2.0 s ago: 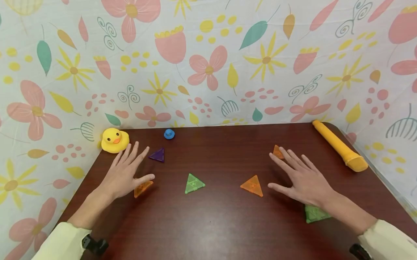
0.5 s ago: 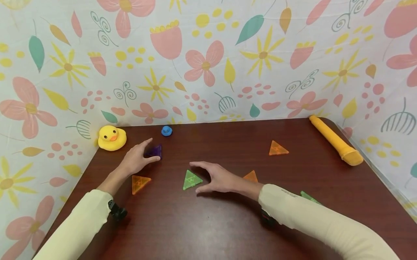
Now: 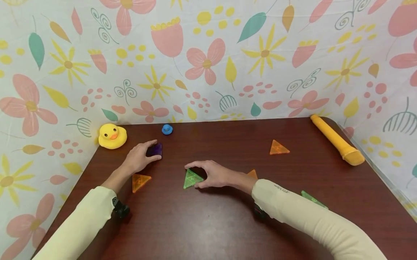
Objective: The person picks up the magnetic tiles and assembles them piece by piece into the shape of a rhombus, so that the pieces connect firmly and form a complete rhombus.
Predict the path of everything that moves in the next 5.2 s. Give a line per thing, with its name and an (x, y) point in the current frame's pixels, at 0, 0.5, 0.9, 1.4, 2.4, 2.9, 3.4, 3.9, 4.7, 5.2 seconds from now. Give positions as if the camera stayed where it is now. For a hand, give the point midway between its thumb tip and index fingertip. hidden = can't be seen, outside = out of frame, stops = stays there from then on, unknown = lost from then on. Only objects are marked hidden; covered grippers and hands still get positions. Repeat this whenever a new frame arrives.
purple triangle tile: (156, 150) (156, 150) (156, 149) (156, 150) (156, 149) (157, 148) (157, 148) (159, 149) (164, 149) (170, 149)

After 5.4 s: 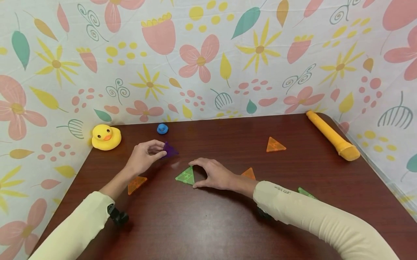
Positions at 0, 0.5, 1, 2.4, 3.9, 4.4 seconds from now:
purple triangle tile: (169, 152) (176, 157) (180, 163) (182, 166) stops
left hand: (173, 150) (180, 158) (183, 164) (186, 169) (185, 169) (175, 168)

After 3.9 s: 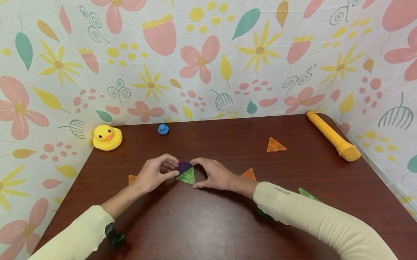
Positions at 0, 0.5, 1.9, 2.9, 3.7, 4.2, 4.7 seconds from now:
left hand: (185, 169) (175, 168) (146, 179) (143, 182) stops

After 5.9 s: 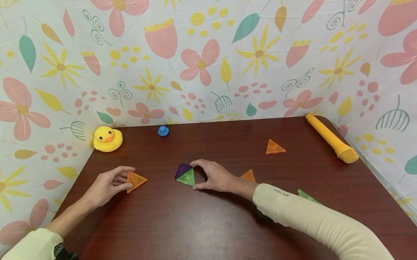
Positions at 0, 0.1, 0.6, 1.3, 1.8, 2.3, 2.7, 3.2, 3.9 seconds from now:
orange triangle tile: (135, 181) (135, 180) (134, 180) (142, 175) (165, 175) (180, 179) (184, 181) stops
left hand: (140, 178) (140, 178) (139, 179) (146, 174) (168, 174) (184, 179) (188, 180) stops

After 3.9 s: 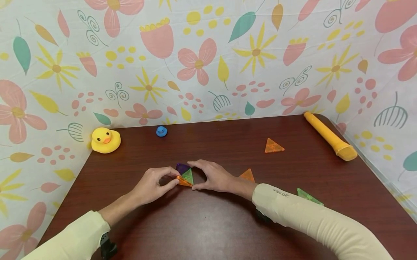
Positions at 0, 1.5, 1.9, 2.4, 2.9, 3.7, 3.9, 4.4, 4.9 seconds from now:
left hand: (187, 181) (185, 178) (185, 177) (184, 176) (186, 178) (186, 178) (185, 178) (187, 163) (219, 154)
right hand: (196, 176) (196, 177) (196, 177) (196, 177) (196, 176) (196, 176) (198, 176) (221, 160) (245, 163)

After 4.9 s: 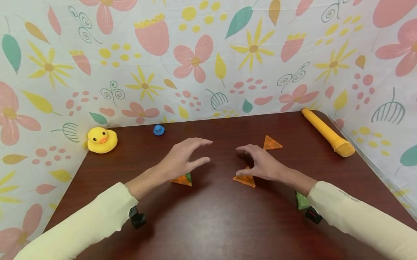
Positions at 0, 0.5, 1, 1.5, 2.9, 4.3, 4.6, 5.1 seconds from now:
orange triangle tile: (246, 178) (246, 178) (245, 177) (241, 176) (235, 173) stops
left hand: (217, 152) (240, 168) (244, 181) (242, 183) (239, 181) (242, 174) stops
right hand: (243, 161) (250, 172) (250, 174) (246, 173) (244, 169) (273, 141) stops

